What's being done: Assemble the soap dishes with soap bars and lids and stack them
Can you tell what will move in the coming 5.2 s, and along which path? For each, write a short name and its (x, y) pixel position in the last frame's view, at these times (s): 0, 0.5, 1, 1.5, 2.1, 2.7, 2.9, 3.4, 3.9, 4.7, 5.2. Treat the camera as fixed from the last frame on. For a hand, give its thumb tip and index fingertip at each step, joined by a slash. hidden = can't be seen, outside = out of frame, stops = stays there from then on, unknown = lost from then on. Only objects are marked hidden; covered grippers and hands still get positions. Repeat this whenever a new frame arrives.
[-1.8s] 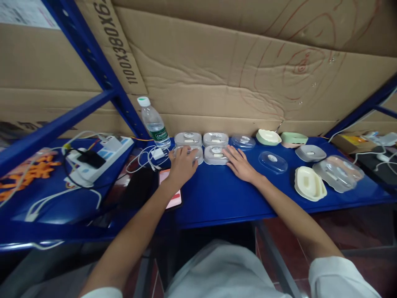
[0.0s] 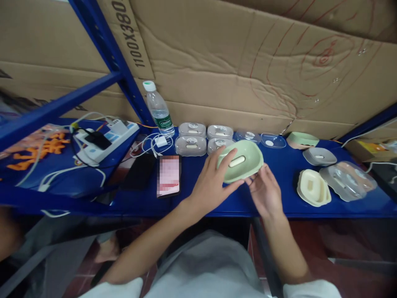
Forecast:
clear plastic lid: (248, 167) (248, 167) (248, 167) (236, 176) (242, 172) (249, 167) (253, 164) (245, 168) (213, 185) (213, 200) (196, 180)
green soap dish shell: (239, 161) (238, 176) (211, 184) (208, 180) (200, 173) (214, 184) (214, 185) (211, 186) (212, 190) (211, 207) (197, 187)
cream soap dish base: (238, 161) (258, 177) (276, 155) (272, 159) (242, 168) (220, 179) (213, 183) (210, 185) hidden hidden hidden
left hand: (242, 182)/(239, 152) (243, 197)/(240, 179) (213, 199)/(211, 179) (209, 195)/(206, 178) (201, 192)/(192, 173) (213, 200)/(213, 182) (211, 203)/(212, 180) (208, 204)/(202, 172) (213, 206)/(206, 174) (208, 222)/(207, 190) (197, 198)/(190, 169)
right hand: (262, 165)/(254, 161) (243, 191)/(242, 174) (277, 147)/(284, 140) (240, 188)/(234, 171) (247, 186)/(242, 180) (248, 184)/(246, 166) (225, 202)/(217, 183) (245, 182)/(245, 165) (215, 207)/(207, 189) (220, 220)/(210, 201) (211, 196)/(200, 170)

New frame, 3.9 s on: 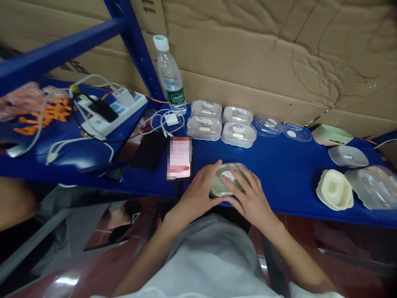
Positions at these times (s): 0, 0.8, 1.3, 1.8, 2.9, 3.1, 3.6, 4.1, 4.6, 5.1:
clear plastic lid: (231, 177) (228, 191) (218, 168) (224, 164) (225, 164) (226, 166) (229, 165) (222, 122) (203, 100) (205, 99)
green soap dish shell: (228, 182) (224, 195) (218, 173) (224, 168) (225, 169) (225, 170) (228, 170) (222, 127) (203, 106) (205, 106)
left hand: (225, 197)/(222, 163) (218, 211)/(221, 180) (212, 189)/(207, 156) (219, 184)/(217, 151) (219, 184)/(219, 156) (222, 184)/(223, 155) (229, 183)/(229, 153) (210, 170)/(192, 140) (196, 171)/(198, 157) (225, 190)/(235, 178)
right hand: (227, 198)/(221, 179) (231, 212)/(224, 192) (226, 187)/(219, 159) (230, 182)/(232, 152) (232, 180)/(232, 159) (231, 180)/(233, 156) (231, 180)/(233, 154) (231, 137)/(226, 112) (212, 114)/(210, 93) (311, 184)/(320, 175)

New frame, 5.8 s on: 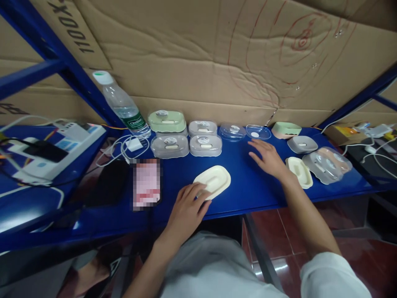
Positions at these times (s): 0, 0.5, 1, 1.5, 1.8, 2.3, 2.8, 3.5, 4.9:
green soap dish shell: (287, 128) (289, 128) (280, 124) (271, 131) (203, 179) (202, 182) (205, 185) (206, 186) (204, 193)
cream soap dish base: (212, 181) (207, 179) (202, 180) (204, 184) (201, 184) (197, 183) (202, 185) (200, 187) hidden
clear plastic lid: (233, 132) (233, 132) (233, 132) (233, 132) (233, 132) (233, 132) (229, 133) (234, 136) (206, 188)
clear plastic lid: hidden hidden hidden hidden hidden hidden hidden (234, 138) (231, 154)
left hand: (207, 200)/(211, 195) (200, 198)/(204, 195) (199, 197)/(202, 194) (196, 201)/(203, 198) (193, 199)/(197, 177) (197, 197)/(200, 185) (201, 199)/(202, 189) (205, 202)/(194, 174) (204, 206)/(195, 174)
right hand: (249, 154)/(246, 143) (264, 138)/(272, 124) (270, 138)/(275, 130) (270, 144)/(271, 134) (224, 192)/(211, 183) (216, 195)/(202, 189) (230, 144)/(231, 131) (241, 143)/(241, 135) (218, 204)/(205, 191)

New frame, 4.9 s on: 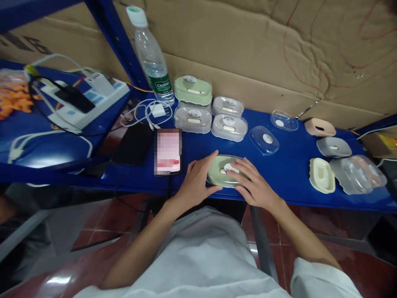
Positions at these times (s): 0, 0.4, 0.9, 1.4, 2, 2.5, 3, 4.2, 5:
green soap dish shell: (225, 173) (226, 173) (229, 164) (228, 100) (232, 103) stops
cream soap dish base: (322, 175) (322, 175) (322, 175) (322, 175) (322, 175) (322, 175) hidden (253, 170) (237, 180)
clear plastic lid: (228, 169) (228, 170) (232, 160) (230, 95) (233, 96) stops
clear plastic lid: (264, 140) (264, 140) (264, 140) (264, 140) (270, 134) (268, 132) stops
clear plastic lid: (284, 121) (284, 121) (284, 121) (284, 121) (284, 121) (282, 129) (227, 162) (217, 157) (211, 152)
pink soap dish shell: (320, 127) (320, 127) (320, 127) (320, 127) (320, 127) (320, 127) (320, 127) (295, 144) (268, 173)
left hand: (220, 186)/(218, 152) (221, 185)/(222, 157) (223, 182)/(214, 150) (217, 178)/(221, 164) (220, 178)/(225, 172) (221, 180)/(227, 166) (221, 181)/(226, 172) (219, 172)/(218, 156) (223, 191)/(229, 177)
right hand: (236, 187)/(228, 172) (236, 188)/(231, 174) (240, 178)/(240, 160) (235, 109)/(235, 87) (271, 140)/(270, 127) (277, 144)/(272, 143) unknown

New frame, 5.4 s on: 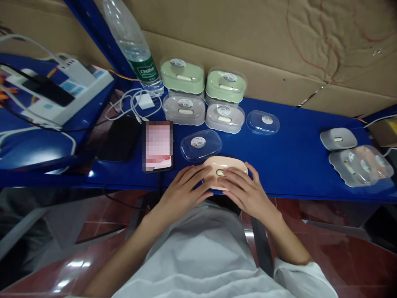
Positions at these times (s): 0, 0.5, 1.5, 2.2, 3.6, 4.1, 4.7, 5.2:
clear plastic lid: (201, 145) (208, 140) (227, 157) (207, 141) (179, 92) stops
pink soap dish shell: (225, 172) (223, 171) (226, 165) (207, 151) (179, 101) stops
clear plastic lid: (353, 166) (353, 166) (353, 166) (353, 166) (350, 163) (327, 159) (279, 158) (268, 158)
grey soap dish shell: (352, 171) (352, 171) (352, 171) (352, 171) (348, 166) (325, 164) (277, 164) (253, 174)
left hand: (208, 190)/(217, 179) (200, 155)/(208, 141) (216, 177)/(220, 157) (199, 161)/(195, 139) (208, 180)/(214, 164) (208, 179)/(213, 166) (210, 180)/(215, 170) (238, 195)/(248, 182)
right hand: (227, 190)/(215, 179) (227, 186)/(238, 163) (236, 178)/(237, 159) (233, 179)/(248, 155) (322, 166)/(343, 157) (321, 163)/(334, 155) (280, 170)/(289, 147) (268, 171)/(272, 152)

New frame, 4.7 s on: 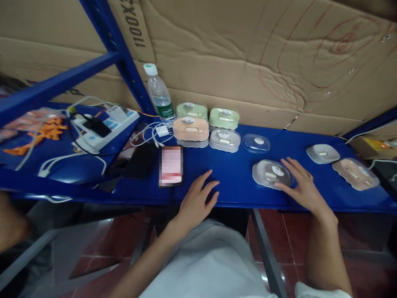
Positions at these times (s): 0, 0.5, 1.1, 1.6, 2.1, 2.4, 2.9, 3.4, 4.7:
clear plastic lid: (273, 172) (263, 172) (280, 166) stops
grey soap dish shell: (271, 176) (249, 186) (232, 175) (282, 142) (284, 133) stops
cream soap dish base: hidden (250, 184) (238, 190) (249, 175) (249, 167) stops
grey soap dish shell: (323, 153) (323, 153) (323, 153) (323, 153) (298, 154) (297, 148) (312, 149) stops
cream soap dish base: hidden hidden hidden (323, 153) (297, 156) (288, 154) stops
pink soap dish shell: (355, 174) (355, 174) (355, 174) (355, 174) (355, 174) (355, 174) (357, 172) (334, 175) (304, 151)
left hand: (216, 193)/(220, 184) (240, 206)/(249, 194) (235, 190)/(236, 185) (238, 194)/(242, 184) (237, 191)/(239, 179) (236, 191)/(238, 181) (237, 191)/(237, 183) (236, 191)/(237, 183) (238, 191)/(241, 180)
right hand: (275, 183)/(280, 162) (265, 184)/(266, 167) (240, 198)/(235, 180) (289, 148)/(289, 144) (297, 163)/(301, 154) (296, 151)/(295, 147) (330, 158)/(334, 152) (323, 175)/(336, 167) (312, 157)/(307, 155)

